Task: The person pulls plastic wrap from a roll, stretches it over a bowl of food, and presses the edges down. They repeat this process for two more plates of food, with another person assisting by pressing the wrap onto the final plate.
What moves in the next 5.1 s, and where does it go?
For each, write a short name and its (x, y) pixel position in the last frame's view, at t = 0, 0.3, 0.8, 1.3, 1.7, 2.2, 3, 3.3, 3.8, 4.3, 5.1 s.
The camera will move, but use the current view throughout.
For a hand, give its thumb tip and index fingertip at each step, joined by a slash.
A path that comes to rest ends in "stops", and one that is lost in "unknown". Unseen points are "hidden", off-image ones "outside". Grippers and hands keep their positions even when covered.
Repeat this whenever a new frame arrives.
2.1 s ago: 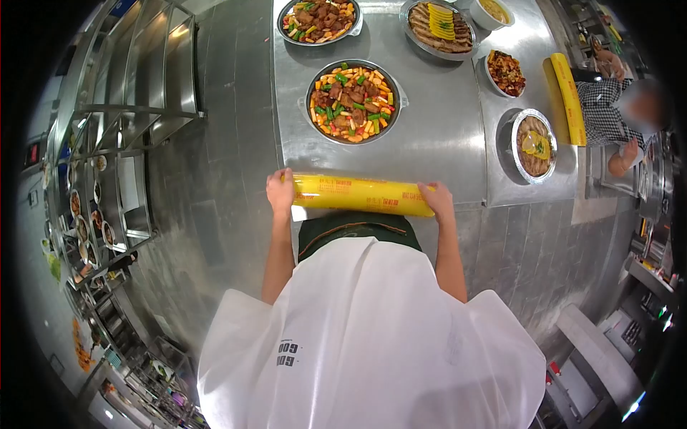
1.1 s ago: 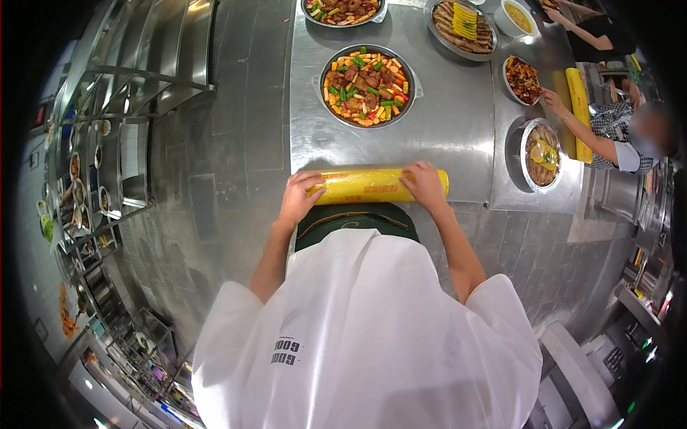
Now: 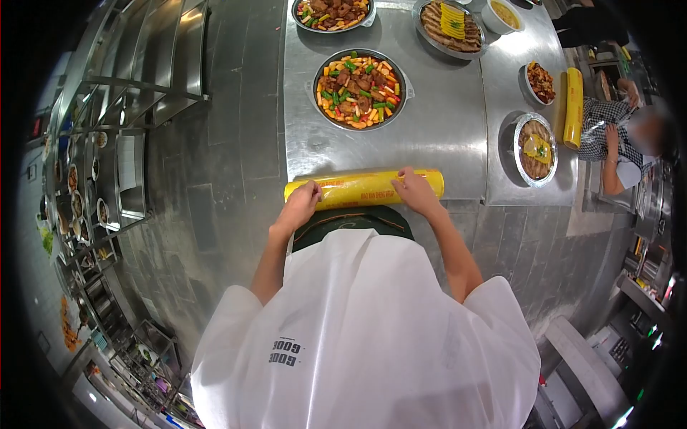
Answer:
yellow roll of plastic wrap: (364, 189) (362, 186) (360, 175) (361, 175) (360, 184) (364, 182) (360, 185) (358, 178) stops
clear plastic wrap sheet: hidden hidden hidden hidden (361, 207) (374, 230) (370, 250) (379, 183) (418, 145) (413, 146) (390, 151)
left hand: (318, 194)/(316, 193) (326, 195)/(323, 192) (316, 194)/(316, 190) (312, 186)/(311, 181) (307, 214)/(307, 213) (302, 260)/(297, 276) (239, 268)/(227, 268) (203, 250)/(227, 228) (368, 152)/(369, 124) (346, 165)/(354, 149) (283, 134)/(285, 132)
right hand: (396, 180)/(401, 175) (384, 188)/(389, 189) (397, 181)/(404, 176) (402, 172)/(411, 173) (419, 210)/(430, 210) (450, 244)/(467, 245) (490, 265)/(511, 254) (510, 162)/(513, 162) (509, 129)/(504, 123) (517, 119)/(505, 113) (516, 139)/(508, 134)

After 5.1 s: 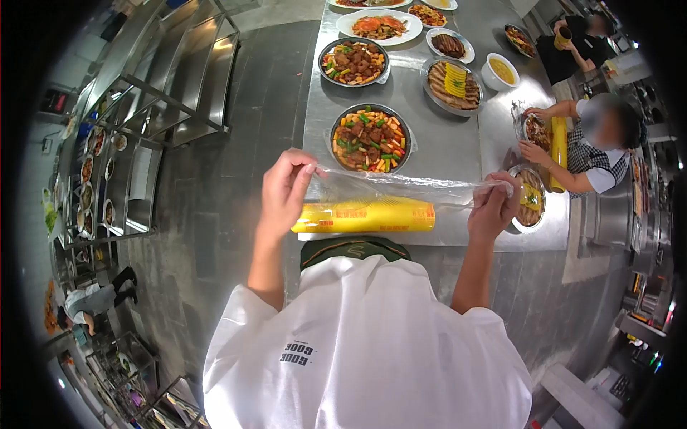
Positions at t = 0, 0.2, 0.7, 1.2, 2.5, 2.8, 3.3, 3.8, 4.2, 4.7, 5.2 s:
yellow roll of plastic wrap: (362, 217) (362, 217) (362, 217) (362, 217) (364, 197) stops
clear plastic wrap sheet: (395, 189) (399, 194) (394, 194) (399, 198) (390, 110) (380, 103) (372, 142) stops
left hand: (311, 166)/(313, 165) (306, 174)/(304, 170) (291, 167)/(287, 162) (285, 182)/(292, 179) (294, 49)/(291, 42) (307, 41)/(303, 37) (328, 98)/(324, 98) (314, 126)/(323, 141) (323, 130)/(324, 148) (332, 131)/(332, 140) (329, 123)/(326, 126)
right hand: (499, 180)/(492, 177) (503, 186)/(498, 181) (508, 196)/(507, 187) (517, 187)/(514, 176) (498, 57)/(492, 56) (457, 42)/(454, 56) (409, 96)/(413, 105) (437, 129)/(427, 136) (434, 129)/(424, 142) (419, 128)/(415, 135) (424, 125)/(419, 131)

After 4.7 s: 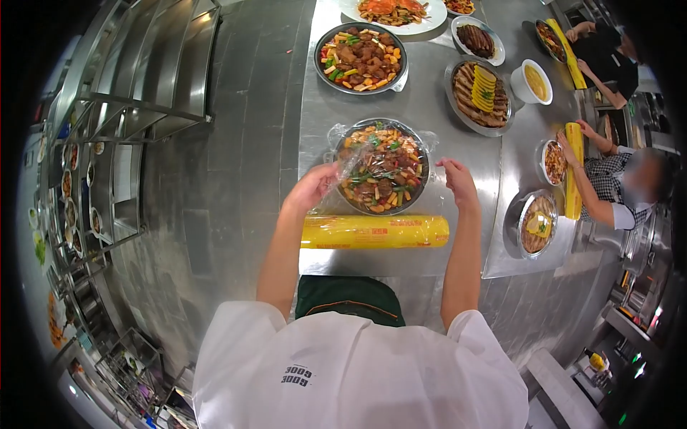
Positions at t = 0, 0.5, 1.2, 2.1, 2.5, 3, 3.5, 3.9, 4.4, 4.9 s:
yellow roll of plastic wrap: (372, 232) (372, 232) (372, 232) (372, 232) (370, 232) (369, 233) (365, 250) (363, 250) (355, 253) (357, 256)
left hand: (335, 162)/(336, 173) (332, 152)/(328, 154) (326, 140)/(327, 134) (335, 145)/(338, 144) (351, 232)/(345, 213) (300, 232)/(295, 225) (300, 231)/(296, 240) (302, 230)/(295, 236) (312, 224)/(300, 212) (312, 233)/(309, 235)
right hand: (442, 159)/(436, 166) (448, 154)/(440, 158) (444, 155)/(439, 149) (433, 160)/(432, 155) (430, 195)/(435, 196) (432, 243)/(442, 223) (431, 239)/(440, 240) (399, 223)/(407, 210) (308, 218)/(312, 213) (308, 210)/(315, 208)

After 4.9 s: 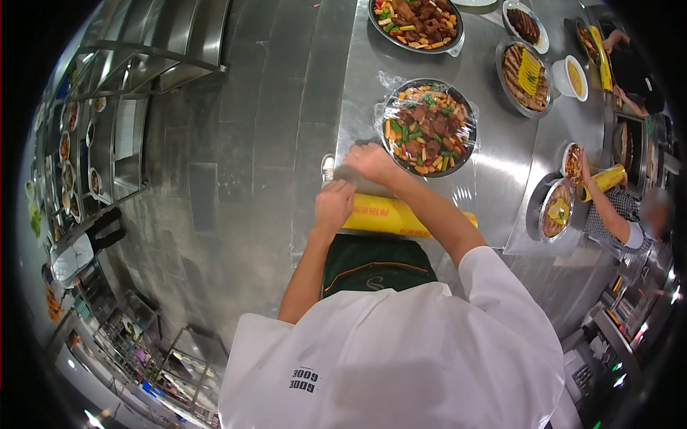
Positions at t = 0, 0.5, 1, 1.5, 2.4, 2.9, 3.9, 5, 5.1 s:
yellow roll of plastic wrap: (398, 217) (401, 216) (400, 215) (401, 218) (397, 226) (399, 221) (380, 234) (388, 221) (388, 221)
left hand: (354, 189)/(349, 191) (356, 199)/(351, 195) (382, 233)/(371, 197) (383, 239)/(371, 208) (386, 227)/(384, 221) (415, 238)/(407, 198) (398, 252)/(402, 218) (399, 137)/(400, 147) (396, 140)/(398, 150)
right hand: (347, 164)/(355, 162) (350, 137)/(352, 138) (373, 190)/(370, 177) (376, 176)/(372, 167) (369, 170)/(380, 165) (400, 199)/(410, 190) (416, 211)/(420, 206) (464, 177)/(456, 178) (463, 179)/(455, 182)

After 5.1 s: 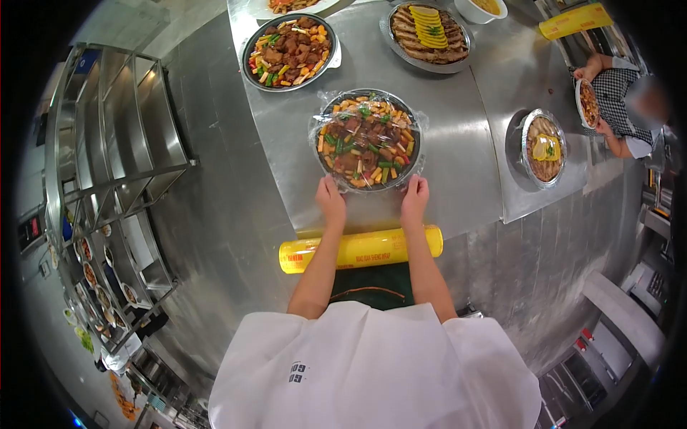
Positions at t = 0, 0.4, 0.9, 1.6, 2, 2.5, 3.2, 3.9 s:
left hand: (327, 176)/(337, 182) (300, 176)/(312, 180) (314, 172)/(316, 174) (326, 156)/(318, 161) (314, 160)/(313, 162) (313, 159)/(334, 151) (314, 95)/(323, 100) (311, 77)/(311, 80)
right hand: (414, 176)/(409, 182) (417, 178)/(411, 180) (418, 180)/(413, 183) (404, 169)/(414, 174) (406, 178)/(400, 177) (401, 177)/(397, 178) (431, 106)/(427, 103) (395, 97)/(397, 108)

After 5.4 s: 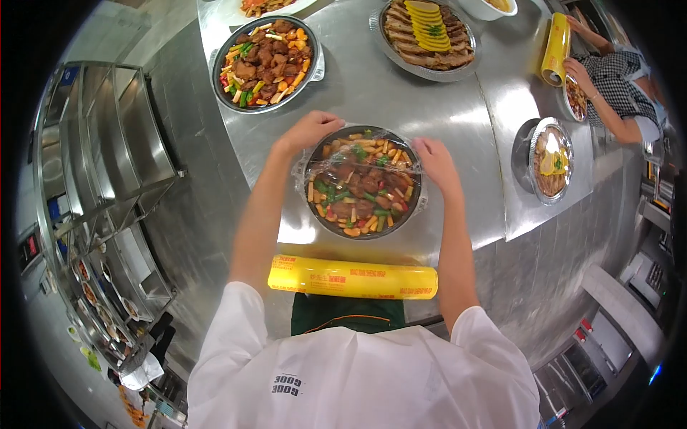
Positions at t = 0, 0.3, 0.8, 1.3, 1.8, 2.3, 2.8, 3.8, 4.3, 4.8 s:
dark bowl of meat and vegetables: (363, 181) (363, 181) (363, 181) (363, 202) (360, 205) (363, 206) (363, 207) (406, 184) (487, 137) (498, 125)
clear plastic wrap sheet: (363, 178) (363, 173) (363, 178) (362, 199) (360, 204) (363, 206) (363, 207) (406, 184) (487, 137) (498, 125)
left hand: (339, 119)/(342, 124) (345, 102)/(344, 111) (348, 125)/(344, 123) (333, 123)/(328, 121) (356, 151)/(364, 149) (293, 174)/(305, 172) (298, 173)/(311, 177) (337, 174)/(357, 166) (434, 116)/(441, 112) (442, 122)/(445, 122)
right hand: (424, 137)/(423, 135) (412, 126)/(411, 132) (406, 142)/(409, 137) (428, 150)/(425, 145) (383, 151)/(378, 152) (427, 176)/(417, 170) (421, 181)/(411, 184) (464, 182)/(456, 172) (514, 173)/(503, 167) (518, 169)/(511, 158)

